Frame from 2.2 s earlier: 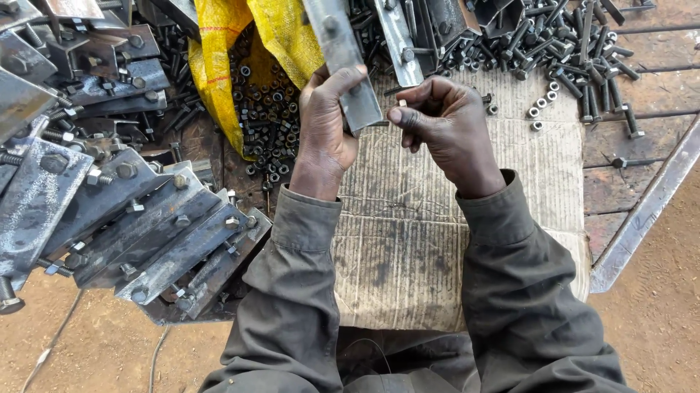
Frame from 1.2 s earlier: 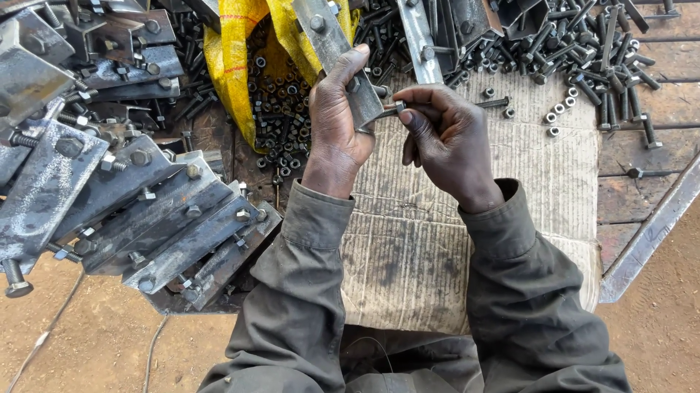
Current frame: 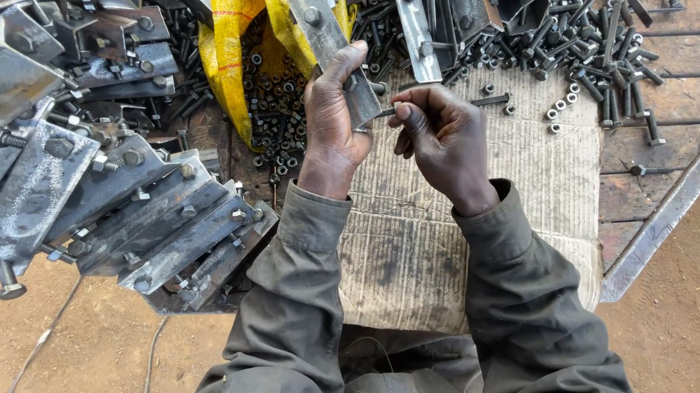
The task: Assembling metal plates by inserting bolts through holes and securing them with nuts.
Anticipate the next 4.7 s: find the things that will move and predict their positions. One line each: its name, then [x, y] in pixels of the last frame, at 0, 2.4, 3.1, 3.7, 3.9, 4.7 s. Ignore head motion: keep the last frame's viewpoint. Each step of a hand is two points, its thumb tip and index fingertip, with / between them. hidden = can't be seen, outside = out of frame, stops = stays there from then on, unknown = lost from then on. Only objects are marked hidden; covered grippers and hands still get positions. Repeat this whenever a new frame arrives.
steel angle bracket with bolts: [418, 37] [418, 37] [376, 56] [389, 85] [386, 84] [380, 85]
handful of hex nuts: [562, 104] [562, 104] [581, 90] [531, 104] [532, 100] [551, 77]
left hand: [360, 46]/[359, 49] outside [358, 38]/[364, 29] [365, 57]/[377, 50] [365, 57]/[374, 49] [364, 56]/[369, 53]
right hand: [394, 105]/[393, 110] [488, 51]/[471, 82] [547, 99]/[571, 84] [523, 120]/[523, 99] [524, 117]/[523, 96] [559, 80]/[552, 59]

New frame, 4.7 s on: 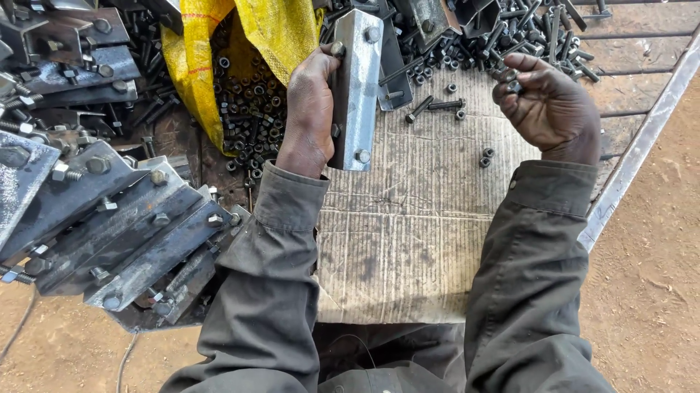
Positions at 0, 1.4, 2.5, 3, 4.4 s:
steel angle bracket with bolts: [355, 91] [362, 109] [346, 101] [349, 101] [331, 76]
steel hex nut: hidden [404, 84] [382, 76] [376, 80] [354, 45]
handful of hex nuts: [510, 81] hidden hidden [428, 100] hidden
left hand: [336, 63]/[342, 60] [329, 29]/[379, 65] [306, 33]/[352, 60] [306, 34]/[349, 55] [328, 37]/[334, 48]
right hand: [516, 83]/[508, 64] [404, 78]/[403, 97] [412, 69]/[389, 89] [422, 78]/[409, 76] [393, 83]/[396, 122]

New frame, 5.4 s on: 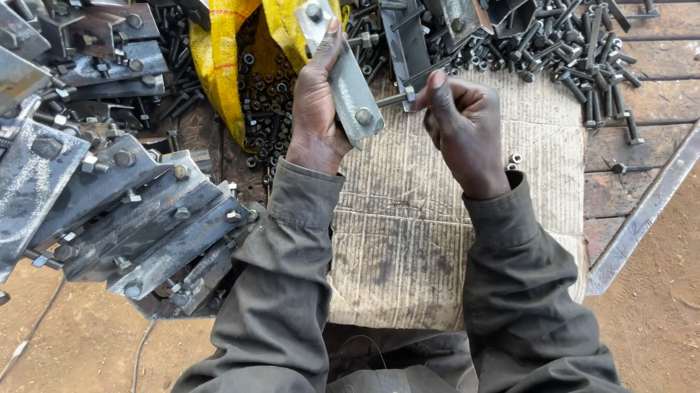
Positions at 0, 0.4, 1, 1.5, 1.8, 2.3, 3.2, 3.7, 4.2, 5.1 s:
steel angle bracket with bolts: [340, 71] [343, 70] [343, 70] [351, 70] [374, 82] [380, 90] [407, 112] stops
steel hex nut: [366, 40] [372, 37] [372, 38] [395, 51] [409, 60] [424, 55] [405, 45] [409, 45] [400, 42] [407, 45]
steel hex nut: [410, 95] [409, 93] [402, 100] [406, 107] [408, 111] [412, 118] [416, 125] [413, 130] [404, 114] [402, 109]
left hand: [338, 30]/[337, 18] [335, 29]/[338, 18] [337, 27]/[339, 14] [366, 31]/[363, 36] [406, 85]/[393, 75] [388, 77]/[363, 14] [410, 119]/[427, 56] [409, 123]/[432, 59] [404, 112]/[419, 52] [412, 106]/[408, 42]
right hand: [432, 79]/[410, 102] [437, 77]/[410, 97] [434, 78]/[407, 100] [389, 109]/[389, 109] [391, 119]/[405, 124] [486, 62]/[460, 58] [451, 65]/[461, 56] [463, 59]/[465, 79] [477, 51]/[462, 64] [456, 59]/[461, 70]

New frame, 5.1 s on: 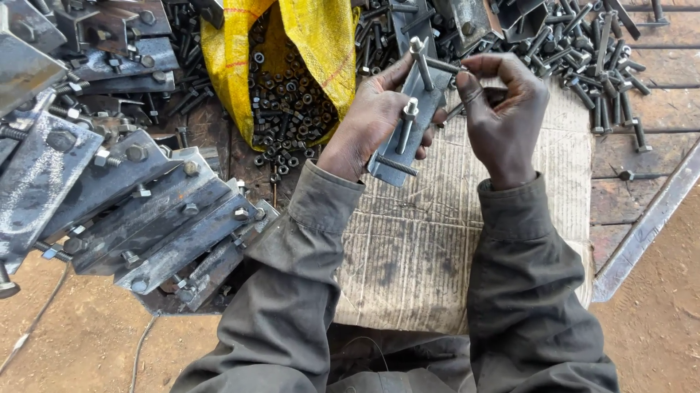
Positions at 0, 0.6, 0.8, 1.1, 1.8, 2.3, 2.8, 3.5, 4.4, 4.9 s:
steel angle bracket with bolts: [410, 112] [412, 113] [411, 113] [411, 114] [409, 114] [388, 90] [359, 85] stops
steel hex nut: [417, 47] [419, 53] [419, 55] [420, 56] [418, 57] [374, 33] [326, 26] [330, 26] [340, 25] [334, 27]
steel hex nut: [410, 110] [414, 112] [414, 113] [416, 113] [415, 113] [388, 85] [352, 71] [357, 73] [367, 78] [360, 75]
steel hex nut: [462, 71] [462, 71] [459, 72] [459, 71] [453, 70] [411, 35] [363, 23] [367, 24] [378, 26] [371, 27]
steel hex nut: hidden hidden hidden hidden hidden hidden [402, 117] [389, 124] [393, 132] [394, 122]
left hand: [420, 107]/[417, 44] [422, 111]/[419, 46] [420, 112]/[419, 41] [421, 113]/[420, 42] [417, 114]/[418, 39] [387, 83]/[364, 22] [348, 63]/[316, 27] [354, 64]/[323, 24] [365, 67]/[327, 23] [361, 67]/[327, 28]
right hand: [466, 62]/[470, 73] [468, 59]/[469, 87] [462, 64]/[470, 79] [465, 63]/[470, 89] [454, 65]/[458, 84] [482, 80]/[475, 61] [396, 117]/[408, 109] [385, 121]/[396, 125] [387, 116]/[405, 159] [390, 113]/[395, 118]

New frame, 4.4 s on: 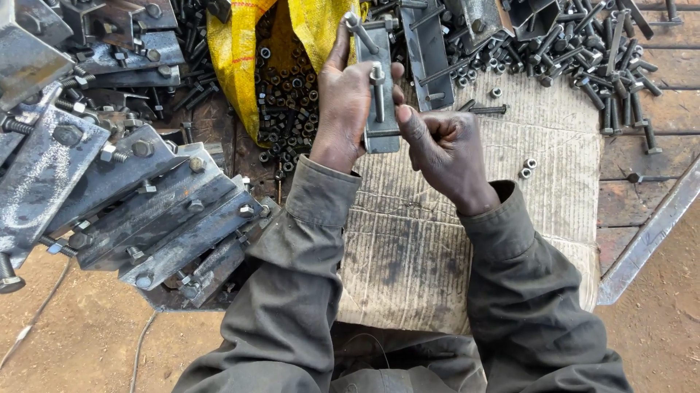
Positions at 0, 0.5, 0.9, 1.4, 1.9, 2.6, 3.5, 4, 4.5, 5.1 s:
steel angle bracket with bolts: [377, 86] [372, 85] [366, 83] [371, 86] [374, 86] [373, 85] [373, 86] [370, 85] [335, 47] hidden
steel hex nut: [351, 22] [345, 23] [337, 22] [343, 26] [347, 27] [347, 24] [348, 24] [347, 24] hidden hidden
steel hex nut: [377, 75] [370, 73] [363, 71] [365, 73] [366, 73] [369, 74] [373, 74] [372, 74] hidden hidden
steel hex nut: [389, 23] [382, 24] [374, 22] [381, 28] [388, 29] [384, 26] [384, 27] [381, 26] hidden hidden
left hand: [375, 64]/[338, 19] [371, 64]/[337, 24] [363, 62]/[329, 24] [368, 73]/[344, 24] [375, 80]/[356, 22] [371, 65]/[338, 25] [370, 63]/[333, 23] [370, 65]/[334, 24] [338, 9]/outside outside
right hand: [398, 114]/[415, 159] [401, 111]/[406, 117] [393, 124]/[397, 115] [395, 123]/[399, 114] [397, 122]/[401, 114] [420, 103]/[432, 86] [399, 121]/[410, 90] [399, 122]/[412, 88] [409, 105]/[411, 117] [419, 100]/[417, 114]

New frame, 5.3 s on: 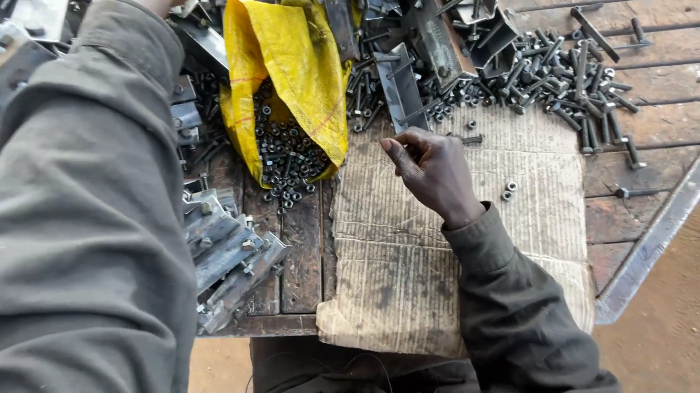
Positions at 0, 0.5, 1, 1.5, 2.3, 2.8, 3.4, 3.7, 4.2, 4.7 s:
steel angle bracket with bolts: [401, 91] [401, 91] [407, 102] [368, 109] [371, 140] [367, 164] [356, 166] [362, 174] [368, 180] [367, 183]
handful of hex nuts: hidden hidden hidden hidden [464, 119] [483, 109] [398, 126] [390, 126] [396, 119] [392, 125]
left hand: outside outside [410, 93]/[396, 71] [353, 110]/[353, 98] [377, 114]/[371, 116] [362, 121]/[363, 127] [339, 116]/[341, 109] [338, 119]/[353, 117] [347, 126]/[362, 120] [349, 126]/[366, 118]
right hand: [390, 141]/[390, 154] [472, 144]/[478, 124] [465, 123]/[470, 115] [476, 124]/[469, 88] [465, 124]/[461, 114] [480, 99]/[477, 93] [394, 126]/[403, 121] [382, 132]/[387, 116] [391, 117]/[392, 125] [385, 118]/[389, 132]

